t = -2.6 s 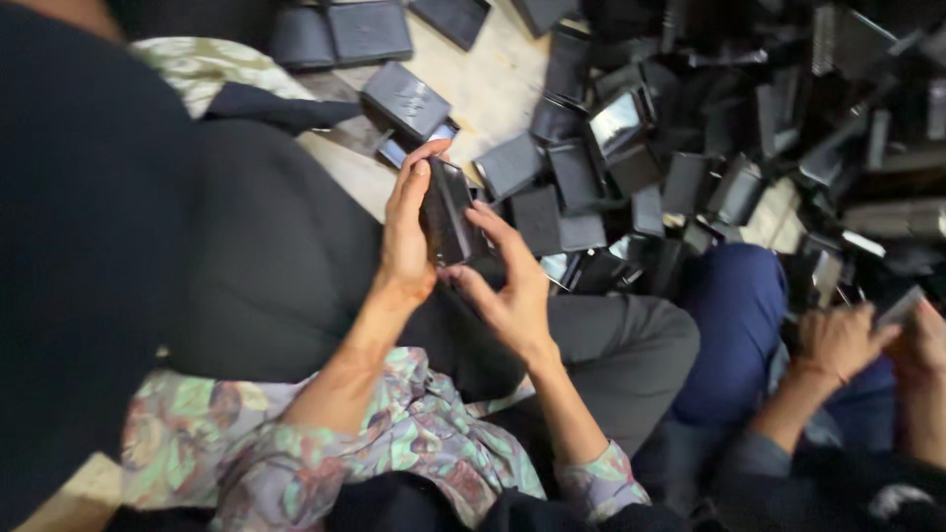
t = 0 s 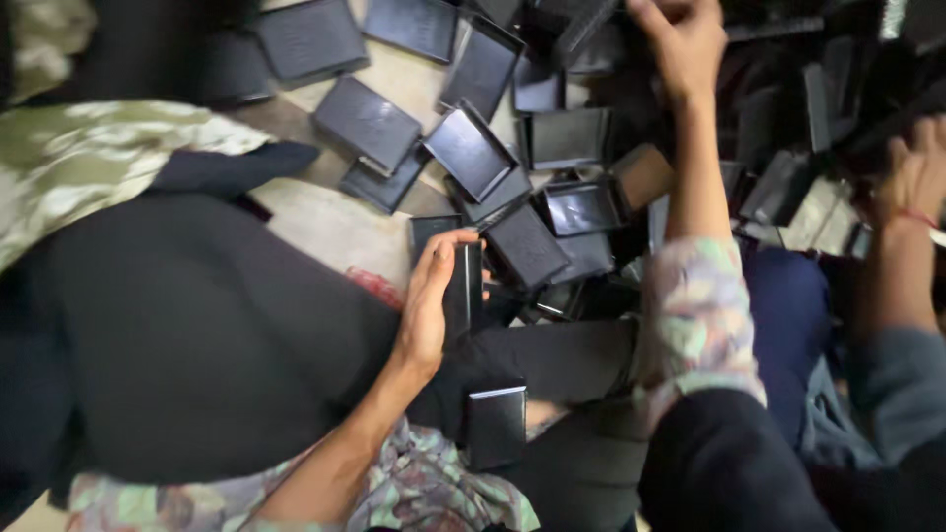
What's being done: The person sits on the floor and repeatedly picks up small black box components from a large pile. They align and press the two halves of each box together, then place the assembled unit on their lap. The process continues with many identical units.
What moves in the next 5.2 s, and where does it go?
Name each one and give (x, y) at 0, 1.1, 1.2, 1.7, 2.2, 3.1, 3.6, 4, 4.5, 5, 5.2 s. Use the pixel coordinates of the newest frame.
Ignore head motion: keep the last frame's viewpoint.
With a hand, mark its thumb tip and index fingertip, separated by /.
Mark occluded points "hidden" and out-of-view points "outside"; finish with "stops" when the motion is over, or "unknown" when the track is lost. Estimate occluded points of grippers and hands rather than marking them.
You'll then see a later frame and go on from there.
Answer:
black plastic box: (464, 288) (436, 272) (431, 282) (514, 301) (563, 388) (536, 431) stops
left hand: (445, 246)/(474, 240) (418, 212)/(451, 205) (422, 211)/(454, 205) (489, 252)/(484, 232) (534, 377)/(528, 332) (529, 389)/(533, 364) (533, 390)/(534, 368) (526, 364)/(527, 344) (523, 329)/(525, 306) (466, 41)/(463, 17) (456, 8)/outside

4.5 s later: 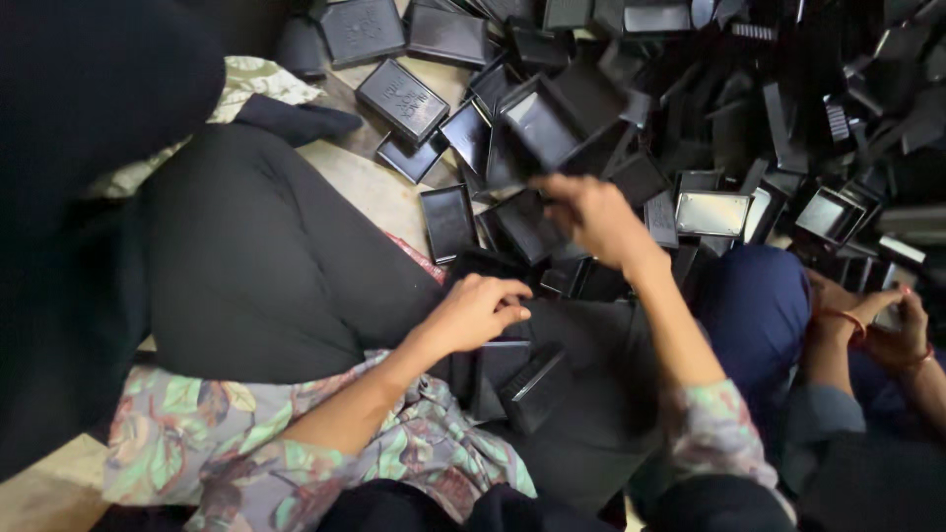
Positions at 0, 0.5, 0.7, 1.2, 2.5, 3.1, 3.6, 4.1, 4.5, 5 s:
black plastic box: (500, 377) (500, 377) (500, 377) (500, 377) (500, 377) (500, 377) (500, 377) (500, 377) (491, 367) (532, 340)
black plastic box: hidden hidden hidden (515, 77) outside outside outside (561, 358) (561, 338) (570, 378)
left hand: (526, 310)/(529, 292) (492, 43)/(490, 24) (484, 20)/(470, 3) outside outside outside outside (559, 165)/(535, 137) (508, 379)/(505, 323) (533, 348)/(528, 298)
right hand: (555, 211)/(542, 184) (468, 228)/(462, 163) (476, 214)/(477, 166) (531, 79)/(537, 87) outside outside (595, 10)/outside (579, 361)/(589, 338) (582, 376)/(573, 355) (600, 360)/(601, 335)

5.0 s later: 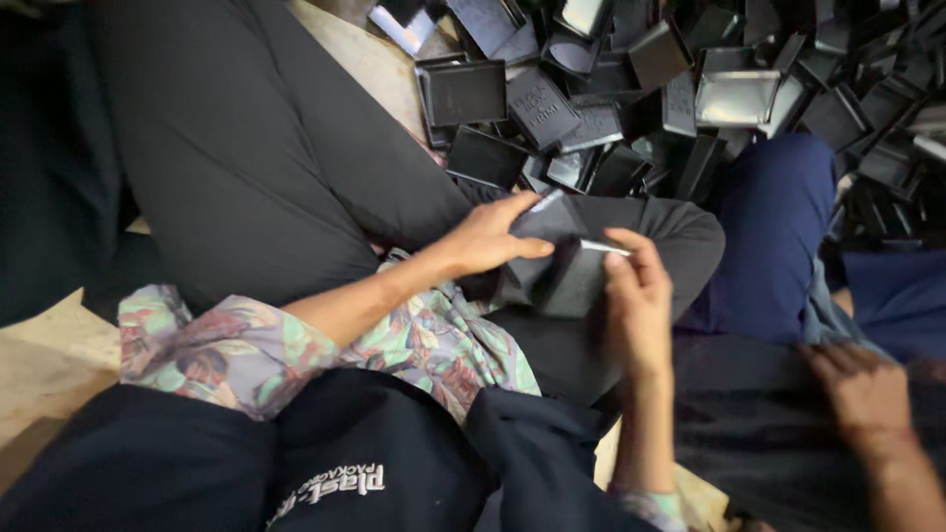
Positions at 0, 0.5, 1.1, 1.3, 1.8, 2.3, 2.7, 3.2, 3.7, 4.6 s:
black plastic box: (541, 233) (564, 131) hidden hidden hidden hidden hidden hidden hidden hidden
black plastic box: (579, 278) (623, 102) hidden hidden hidden hidden hidden hidden hidden hidden
black plastic box: hidden hidden hidden hidden outside outside outside outside outside (506, 227)
left hand: (541, 249)/(537, 202) (484, 41)/(506, 33) (473, 93)/(495, 105) outside outside outside outside outside outside outside
right hand: (612, 256)/(613, 234) (623, 65)/(628, 28) outside (437, 24)/(402, 3) outside outside outside outside outside outside

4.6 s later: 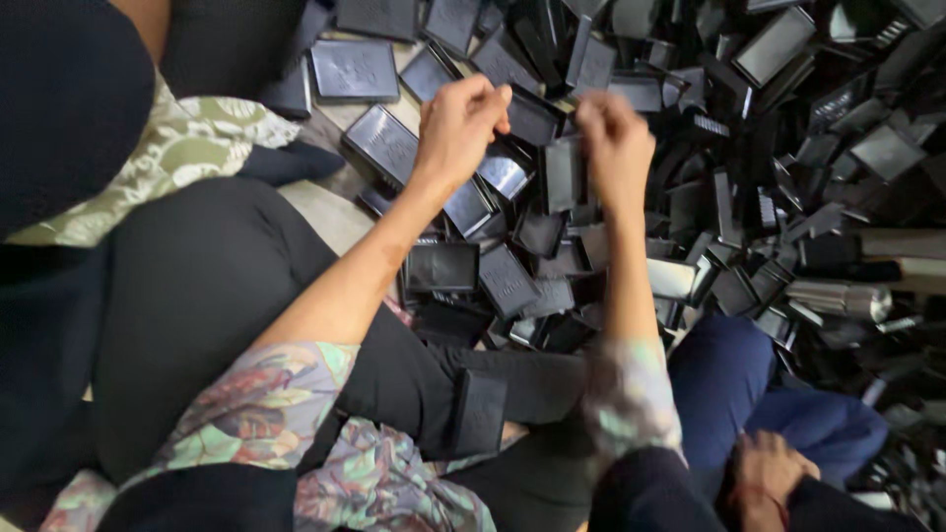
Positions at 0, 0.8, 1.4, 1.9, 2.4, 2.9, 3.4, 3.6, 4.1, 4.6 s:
black plastic box: (479, 412) (479, 412) (479, 412) (479, 412) (479, 412) (479, 412) (479, 412) (479, 412) (453, 416) (569, 369)
black plastic box: hidden (571, 46) (489, 89) (481, 87) (527, 106) (526, 115) (625, 172) (620, 196) (459, 387) (563, 262)
left hand: (514, 81)/(504, 113) (541, 124)/(527, 132) (493, 49)/(471, 37) (500, 27)/(498, 31) (517, 26)/(541, 24) (520, 51)/(550, 57) (599, 152)/(600, 132) (593, 168)/(585, 167) (489, 207)/(488, 223) (470, 200)/(459, 191)
right hand: (583, 104)/(584, 102) (549, 42)/(585, 11) (488, 112)/(499, 56) outside (526, 118)/(548, 69) (499, 155)/(546, 80) (615, 204)/(644, 187) (616, 238)/(632, 216) (455, 388)/(480, 333) (558, 266)/(558, 228)

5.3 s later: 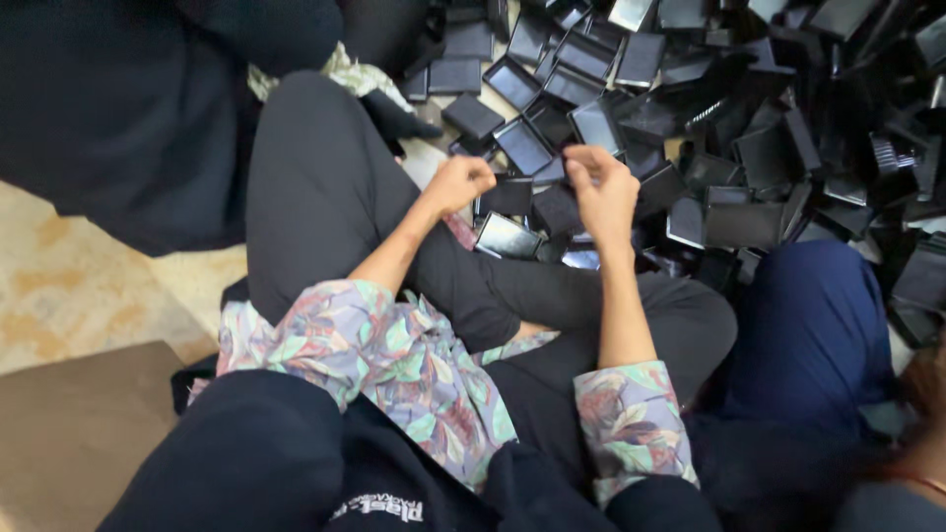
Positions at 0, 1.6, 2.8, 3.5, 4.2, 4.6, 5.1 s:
black plastic box: hidden (510, 176) (504, 174) (492, 173) (537, 205) (497, 340) (494, 336)
left hand: (506, 177)/(503, 172) (500, 176)/(528, 181) (503, 152)/(536, 162) (497, 161)/(521, 166) (534, 208)/(534, 213) (550, 370)/(556, 363) (545, 260)/(558, 253)

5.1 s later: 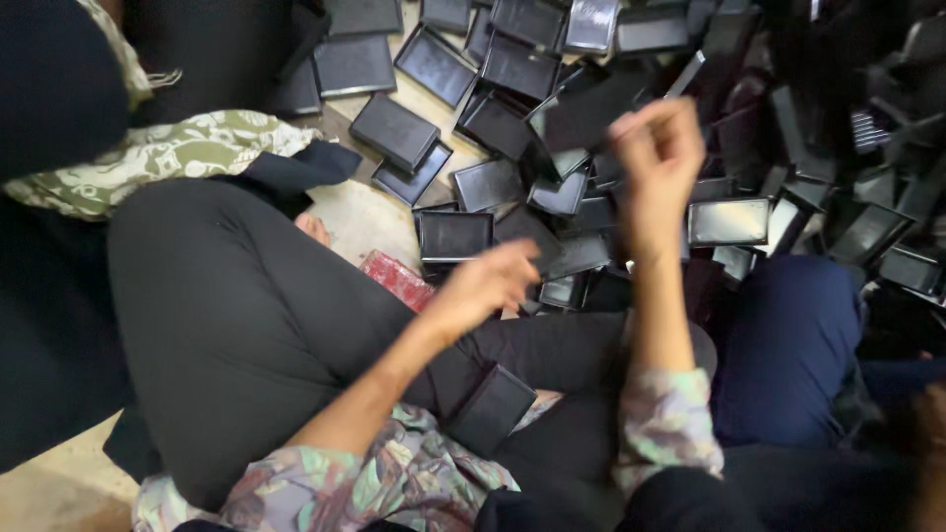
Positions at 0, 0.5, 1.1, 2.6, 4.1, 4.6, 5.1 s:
black plastic box: (599, 106) (468, 192) (458, 140) (486, 229) (463, 396) stops
black plastic box lid: hidden hidden hidden hidden (478, 164) (467, 174) (456, 182)
left hand: (518, 281)/(528, 265) (464, 165)/(468, 150) (460, 127)/(450, 58) (445, 225)/(450, 184) (442, 116)/(438, 109) (397, 121)/(430, 122) (406, 135)/(440, 136)
right hand: (619, 129)/(631, 130) (469, 229)/(482, 145) (516, 187)/(531, 140) (493, 237)/(510, 203) (497, 163)/(488, 131) (457, 185)/(474, 153) (438, 197)/(456, 164)

